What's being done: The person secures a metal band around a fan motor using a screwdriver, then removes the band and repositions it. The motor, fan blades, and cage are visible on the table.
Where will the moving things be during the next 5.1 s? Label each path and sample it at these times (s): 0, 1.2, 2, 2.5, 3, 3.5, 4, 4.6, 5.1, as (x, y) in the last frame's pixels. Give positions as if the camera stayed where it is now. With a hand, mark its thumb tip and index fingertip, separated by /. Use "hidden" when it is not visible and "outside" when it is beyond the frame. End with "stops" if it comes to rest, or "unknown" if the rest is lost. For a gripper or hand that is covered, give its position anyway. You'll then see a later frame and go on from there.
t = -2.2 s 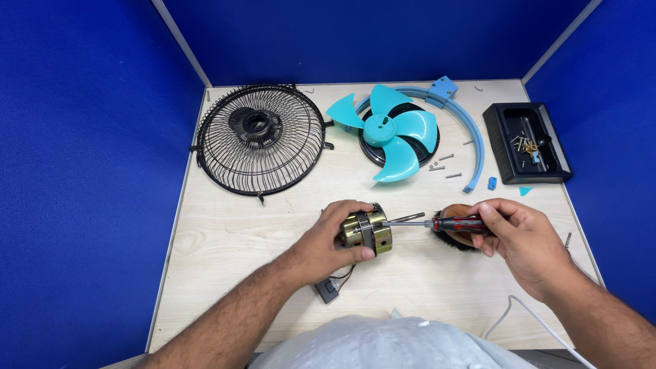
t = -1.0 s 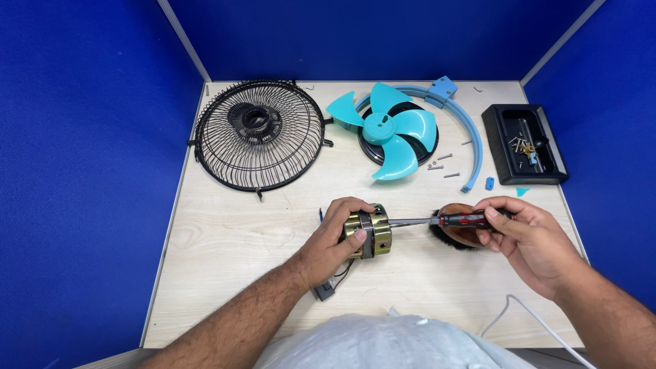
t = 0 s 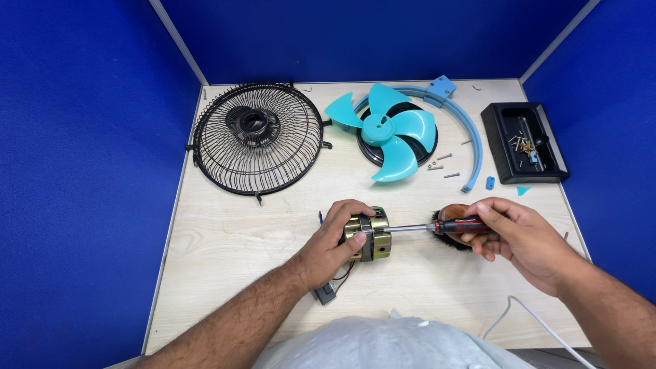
red and black screwdriver: (439, 227) (437, 219) (437, 219) (436, 216) (435, 219) (436, 217) (435, 216) (436, 210) (433, 209)
right hand: (479, 207)/(461, 216) (480, 208)/(465, 202) (479, 188)/(468, 203) (467, 192)/(463, 205) (466, 191)/(460, 206) (472, 187)/(462, 203) (466, 188)/(458, 201) (474, 193)/(464, 187) (471, 190)/(460, 188)

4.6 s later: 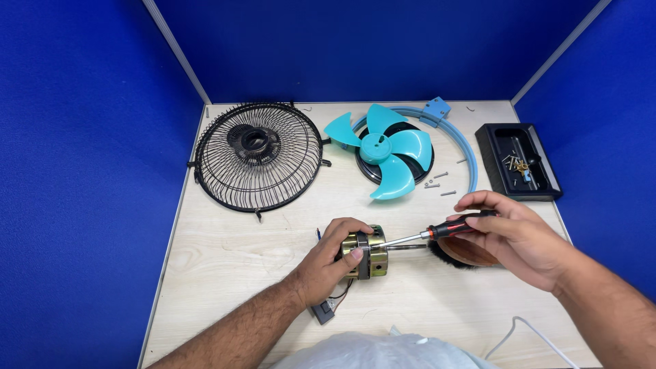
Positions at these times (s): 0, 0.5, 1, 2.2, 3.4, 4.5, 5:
right hand: (471, 216)/(461, 209) (467, 213)/(457, 210) (480, 212)/(456, 211) (467, 226)/(464, 232) (467, 207)/(458, 222) (468, 206)/(457, 226) (467, 231)/(459, 211)

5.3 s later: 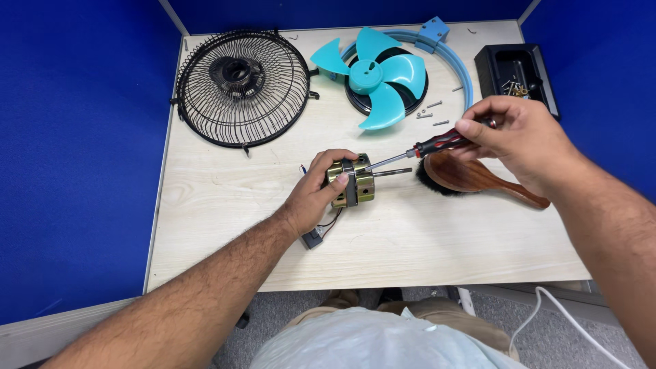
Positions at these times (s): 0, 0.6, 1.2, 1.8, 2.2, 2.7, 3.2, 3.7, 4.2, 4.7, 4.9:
right hand: (462, 126)/(459, 125) (462, 137)/(453, 157) (464, 131)/(450, 153) (467, 129)/(449, 142) (456, 128)/(440, 136) (462, 138)/(451, 141) (461, 134)/(454, 136) (458, 122)/(449, 123) (457, 129)/(446, 126) (446, 150)/(441, 144) (447, 141)/(441, 152)

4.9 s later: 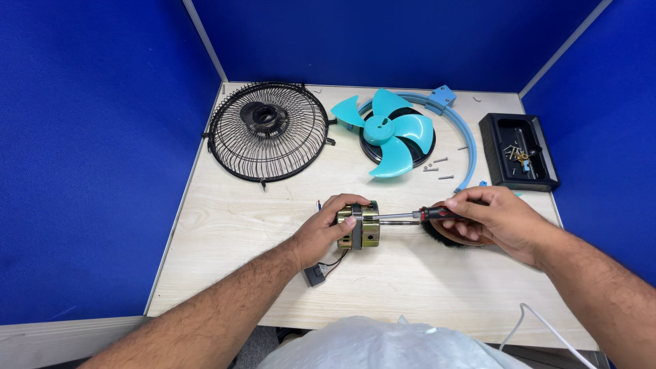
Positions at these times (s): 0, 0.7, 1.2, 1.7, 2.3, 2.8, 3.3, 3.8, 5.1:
brass-colored fan motor: (357, 225) (358, 226) (358, 227) (358, 225) (359, 225) (360, 226) (359, 225) (363, 225) (371, 220)
red and black screwdriver: (426, 214) (428, 220) (429, 217) (429, 215) (428, 214) (430, 217) (430, 223) (440, 229) (458, 228)
left hand: (355, 216)/(370, 205) (355, 214)/(369, 204) (357, 217)/(371, 207) (356, 216)/(370, 206) (358, 216)/(372, 206) (359, 217)/(373, 207) (358, 217)/(374, 209) (361, 215)/(376, 205) (370, 252)/(359, 197)
right hand: (451, 204)/(445, 213) (452, 211)/(438, 219) (453, 204)/(444, 215) (456, 210)/(450, 218) (458, 206)/(452, 215) (452, 218)/(450, 215) (448, 219)/(443, 230) (464, 224)/(462, 241) (477, 238)/(467, 242)

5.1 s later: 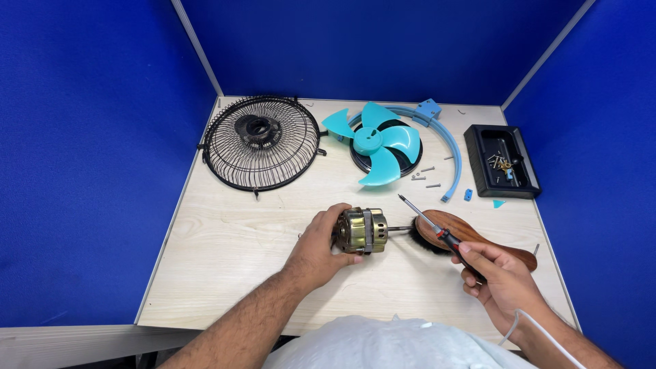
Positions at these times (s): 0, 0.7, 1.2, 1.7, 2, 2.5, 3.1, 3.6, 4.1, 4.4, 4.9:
brass-colored fan motor: (363, 231) (353, 219) (356, 217) (353, 221) (350, 219) (340, 226) (337, 239) stops
red and black screwdriver: (446, 237) (444, 245) (441, 252) (436, 251) (406, 257) stops
silver screw: (434, 186) (434, 186) (434, 186) (434, 186) (434, 186) (403, 194) (362, 206) (353, 213) (340, 215) (336, 218) (336, 218)
left hand: (362, 262)/(351, 209) (357, 256)/(334, 195) (352, 243)/(339, 196) (347, 253)/(339, 203) (356, 240)/(337, 202) (348, 255)/(335, 205) (353, 237)/(325, 195) (354, 237)/(317, 203) (353, 235)/(317, 201) (354, 235)/(316, 200) (353, 236)/(324, 207)
right hand: (465, 247)/(456, 251) (455, 259)/(451, 256) (442, 268)/(446, 263) (435, 276)/(449, 262) (441, 211)/(443, 207) (433, 193)/(435, 193) (366, 211)/(367, 209) (362, 210)/(355, 194) (348, 209)/(348, 175) (356, 220)/(363, 177) (401, 204)/(397, 181)

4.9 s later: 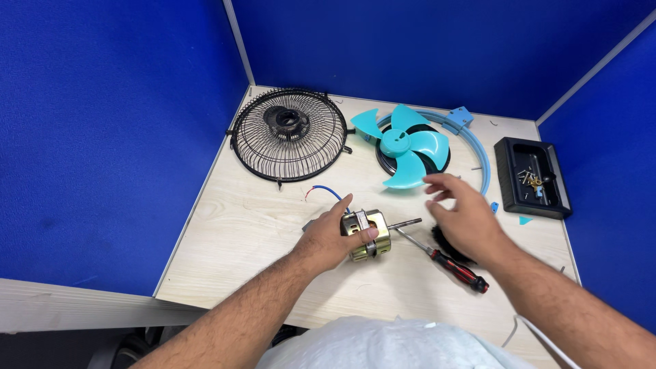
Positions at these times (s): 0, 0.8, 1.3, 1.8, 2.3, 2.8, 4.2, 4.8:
small metal nut: (443, 180) (440, 179) (416, 175) (362, 221) (341, 215) (352, 216) hidden hidden
left hand: (376, 232)/(348, 200) (323, 219)/(300, 192) (321, 235)/(320, 235) (359, 217)/(361, 223) (341, 213)/(335, 216) (349, 222)/(343, 222) (357, 255)/(343, 231) (350, 247)/(343, 226)
right hand: (427, 206)/(425, 182) (445, 182)/(443, 181) (416, 176)/(417, 177) (364, 228)/(369, 224) (376, 220)/(373, 209) (371, 223)/(372, 221) (372, 238)/(370, 220) (370, 241)/(370, 220)

